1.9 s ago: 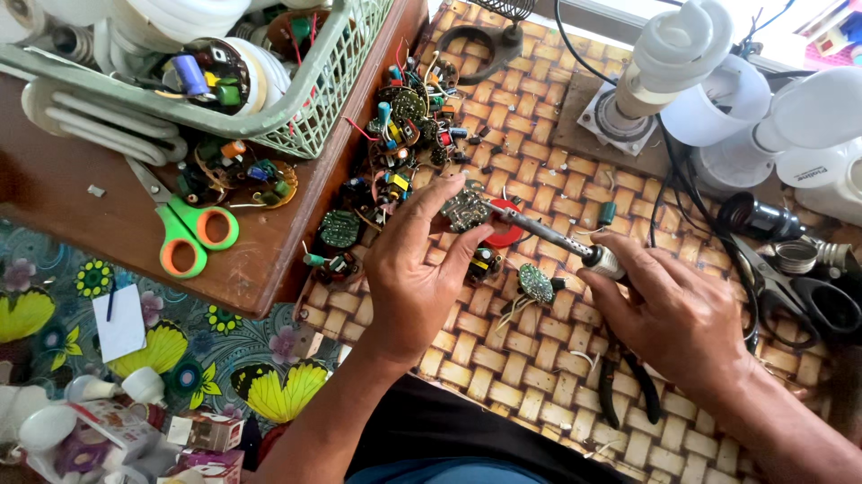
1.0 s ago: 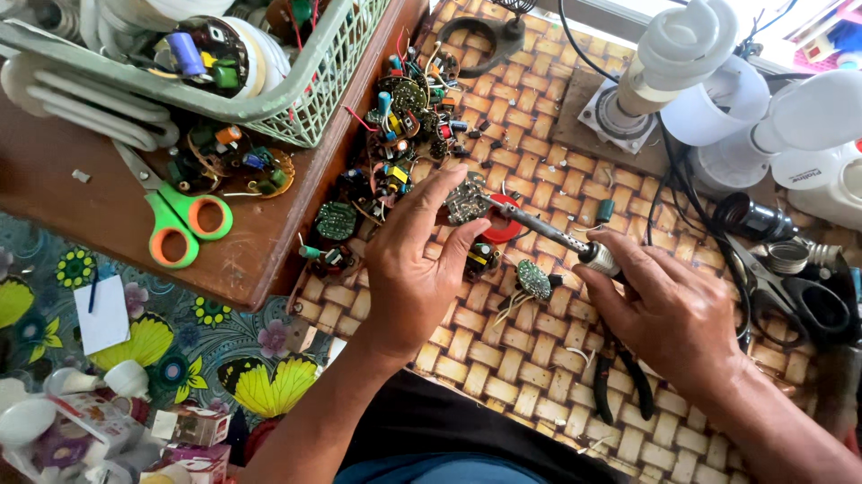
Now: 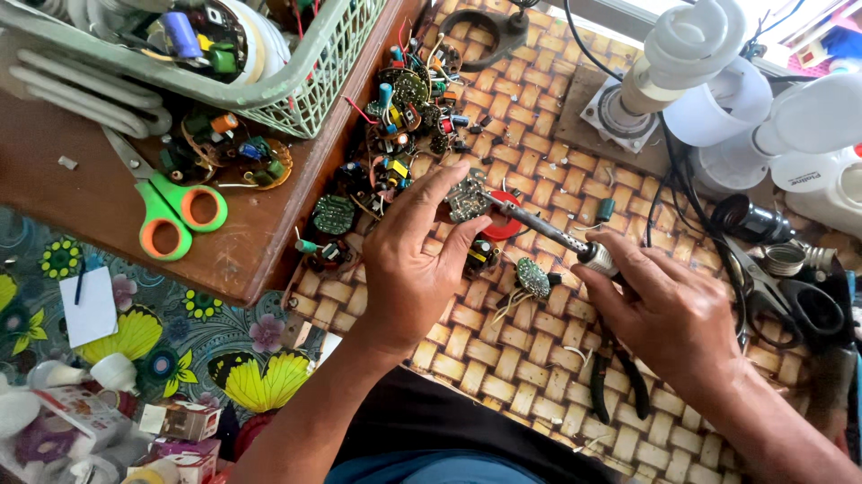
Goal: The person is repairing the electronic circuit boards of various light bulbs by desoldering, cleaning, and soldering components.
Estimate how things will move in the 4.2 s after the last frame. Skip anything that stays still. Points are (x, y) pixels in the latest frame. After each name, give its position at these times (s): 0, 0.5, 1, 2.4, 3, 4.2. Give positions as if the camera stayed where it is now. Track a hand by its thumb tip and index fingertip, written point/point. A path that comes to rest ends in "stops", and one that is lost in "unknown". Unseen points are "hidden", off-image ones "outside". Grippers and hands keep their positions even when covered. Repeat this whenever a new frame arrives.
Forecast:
soldering iron: (598, 258) (600, 256) (598, 253) (641, 249) (652, 250) (669, 254)
round circuit board with blue capacitor: (467, 198) (467, 196) (467, 196) (476, 213) (480, 208) (572, 310)
left hand: (485, 216)/(460, 168) (484, 217)/(461, 168) (484, 216)/(459, 169) (486, 223)/(484, 188) (486, 214)/(489, 183) (601, 337)/(551, 284)
right hand: (583, 266)/(599, 237) (583, 265)/(605, 236) (583, 265)/(600, 235) (596, 273)/(626, 227) (602, 269)/(635, 229) (615, 255)/(642, 220)

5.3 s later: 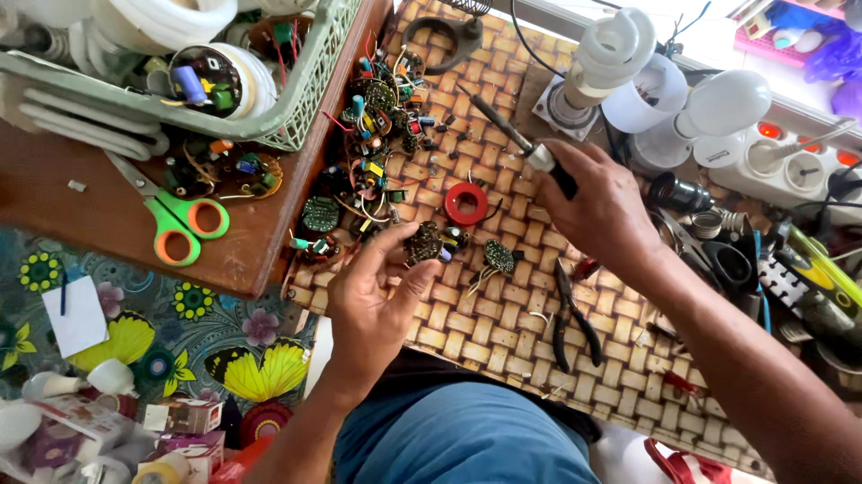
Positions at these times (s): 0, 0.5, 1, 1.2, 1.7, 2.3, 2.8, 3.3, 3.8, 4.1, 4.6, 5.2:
soldering iron: (539, 156) (494, 109) (506, 148) (496, 130) stops
round circuit board with blue capacitor: (426, 243) (411, 265) (423, 269) (423, 268) (415, 271) (420, 269) (421, 269) (421, 270) (436, 275) (460, 275) (442, 276) (409, 280)
green circuit board with white wires: (498, 257) (498, 257) (498, 257) (498, 257) (500, 250) (512, 260) (509, 273) (509, 273) (529, 253) (578, 224) (569, 232) (434, 177)
left hand: (431, 268)/(410, 229) (423, 284)/(396, 254) (435, 288)/(411, 263) (437, 286)/(411, 264) (427, 283)/(397, 258) (433, 276)/(413, 255) (434, 274)/(416, 256) (434, 275)/(415, 256) (451, 280)/(431, 258) (472, 285)/(457, 261) (459, 287)/(438, 260) (423, 297)/(396, 261)
right hand: (531, 176)/(539, 142) (491, 124)/(504, 104) (527, 170)/(535, 157) (511, 263)/(510, 213) (498, 277)/(496, 225) (535, 268)/(504, 240) (533, 265)/(500, 258) (532, 262)/(498, 259) (551, 247)/(526, 237) (587, 239)/(580, 203) (588, 236)/(572, 210) (444, 182)/(428, 147)

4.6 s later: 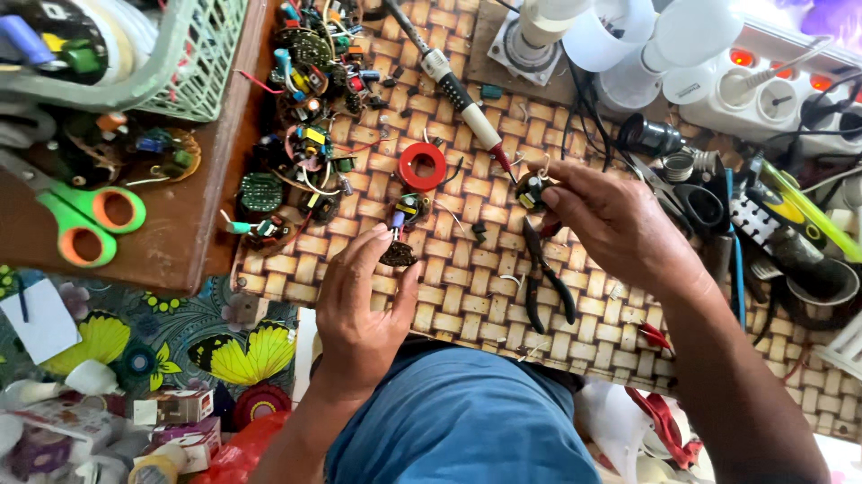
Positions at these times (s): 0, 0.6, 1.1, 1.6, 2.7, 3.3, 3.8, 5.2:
round circuit board with blue capacitor: (397, 251) (367, 258) (359, 265) (354, 258) (366, 264) (369, 275) (370, 273) (357, 242)
green circuit board with white wires: (533, 191) (382, 141) (314, 110) stops
round circuit board with yellow transformer: (409, 207) (409, 207) (409, 207) (399, 218) (427, 232) (427, 227) (423, 234) (421, 236)
left hand: (418, 261)/(390, 235) (380, 276)/(342, 240) (364, 288)/(335, 249) (359, 280)/(331, 240) (345, 278)/(354, 232) (341, 281)/(367, 240) (344, 278)/(369, 241) (351, 255)/(347, 223)
right hand: (552, 194)/(534, 167) (385, 146)/(363, 106) (386, 162)/(371, 139) (402, 222)/(382, 196) (418, 253)/(410, 201) (426, 251)/(409, 196) (419, 255)/(407, 204) (416, 169)/(400, 157)

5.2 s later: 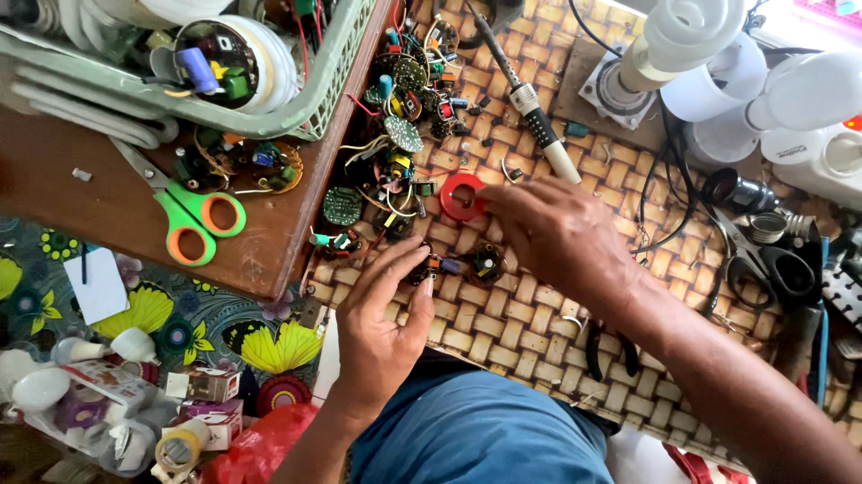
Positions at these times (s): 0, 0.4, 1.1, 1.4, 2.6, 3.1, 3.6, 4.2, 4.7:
round circuit board with blue capacitor: (428, 268) (434, 272) (443, 280) (439, 275) (448, 272) stops
wooden-handled knife: (797, 336) (797, 336) (797, 336) (797, 336) (797, 336) (797, 336) (808, 329) (820, 322) (625, 338)
tiny electronic component with wire leads: hidden hidden (515, 215) (533, 261) (592, 337) (614, 338) (674, 347) (705, 348) hidden
left hand: (425, 282)/(425, 250) (414, 283)/(424, 253) (434, 276)/(443, 253) (444, 281)/(445, 254) (580, 340)/(579, 335) (608, 348)/(596, 318) (668, 353)/(663, 336) (709, 358)/(699, 335) (633, 339)/(641, 313)
right hand: (497, 203)/(483, 189) (492, 149)/(493, 139) (520, 214)/(514, 227) (542, 259)/(531, 268) (638, 353)/(617, 346) (689, 337)/(698, 325) outside (858, 326)/outside (657, 352)/(662, 298)

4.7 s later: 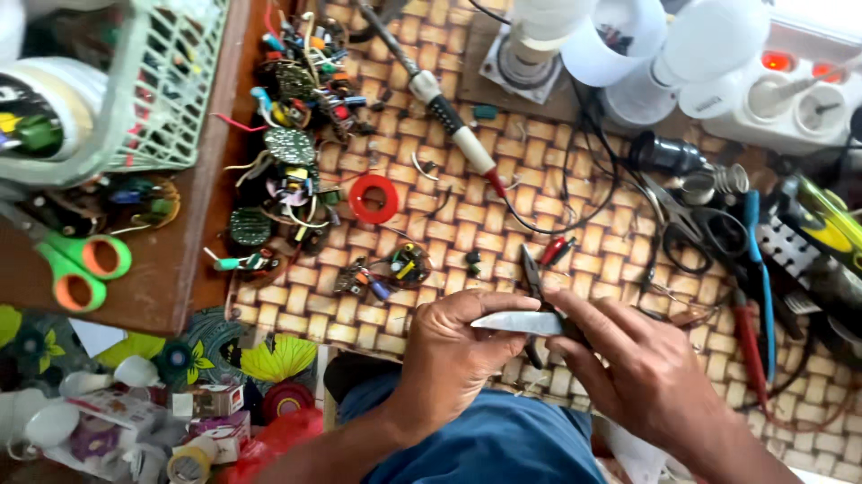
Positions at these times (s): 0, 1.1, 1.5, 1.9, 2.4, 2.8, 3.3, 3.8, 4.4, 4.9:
wooden-handled knife: (545, 324) (470, 305) (476, 306) (467, 314) (469, 311) (476, 318) (483, 319) (475, 321) (475, 315) (478, 322)
left hand: (534, 332)/(540, 304) (457, 313)/(456, 291) (447, 314)/(445, 286) (451, 324)/(446, 294) (463, 325)/(462, 299) (457, 321)/(452, 300) (459, 325)/(455, 306) (464, 327)/(465, 304) (458, 323)/(463, 300) (461, 331)/(466, 308)
right hand: (558, 344)/(554, 287) (483, 304)/(458, 265) (480, 316)/(458, 273) (475, 321)/(452, 278) (483, 306)/(464, 270) (490, 323)/(464, 287) (497, 322)/(468, 286) (485, 324)/(465, 284) (495, 321)/(468, 282) (497, 324)/(465, 281)

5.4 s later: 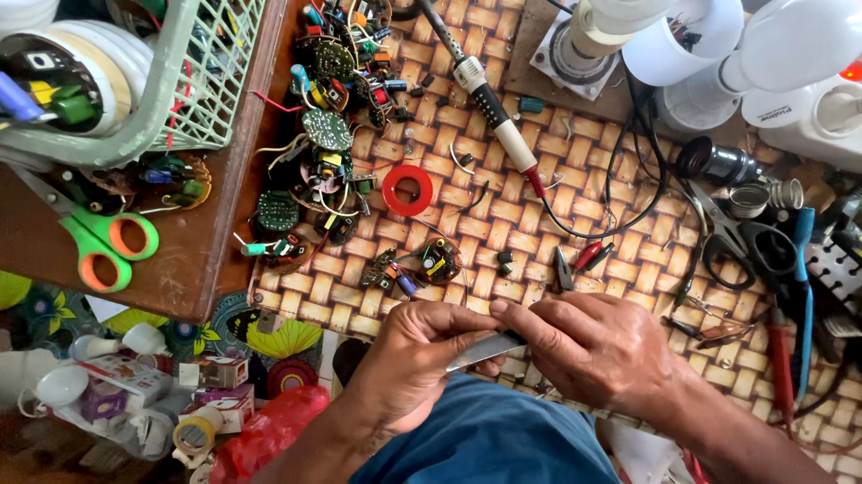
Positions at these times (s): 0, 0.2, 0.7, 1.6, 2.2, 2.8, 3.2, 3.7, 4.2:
wooden-handled knife: (502, 343) (501, 339) (504, 328) (496, 318) (504, 333) (503, 329) (498, 328) (554, 260) (629, 256)
tiny electronic component with wire leads: hidden hidden hidden hidden hidden hidden hidden (505, 331) (487, 338)
left hand: (491, 337)/(504, 330) (492, 337)/(502, 325) (496, 334)/(494, 303) (498, 322)/(502, 308) (498, 335)/(500, 311) (494, 330)/(496, 305) (498, 328)/(499, 307) (503, 342)/(505, 318) (480, 334)/(488, 324)
right hand: (532, 336)/(502, 304) (526, 330)/(503, 302) (527, 328)/(506, 284) (527, 319)/(502, 280) (531, 333)/(503, 290) (533, 322)/(504, 287) (527, 324)/(503, 282) (566, 275)/(566, 223) (502, 392)/(485, 351)

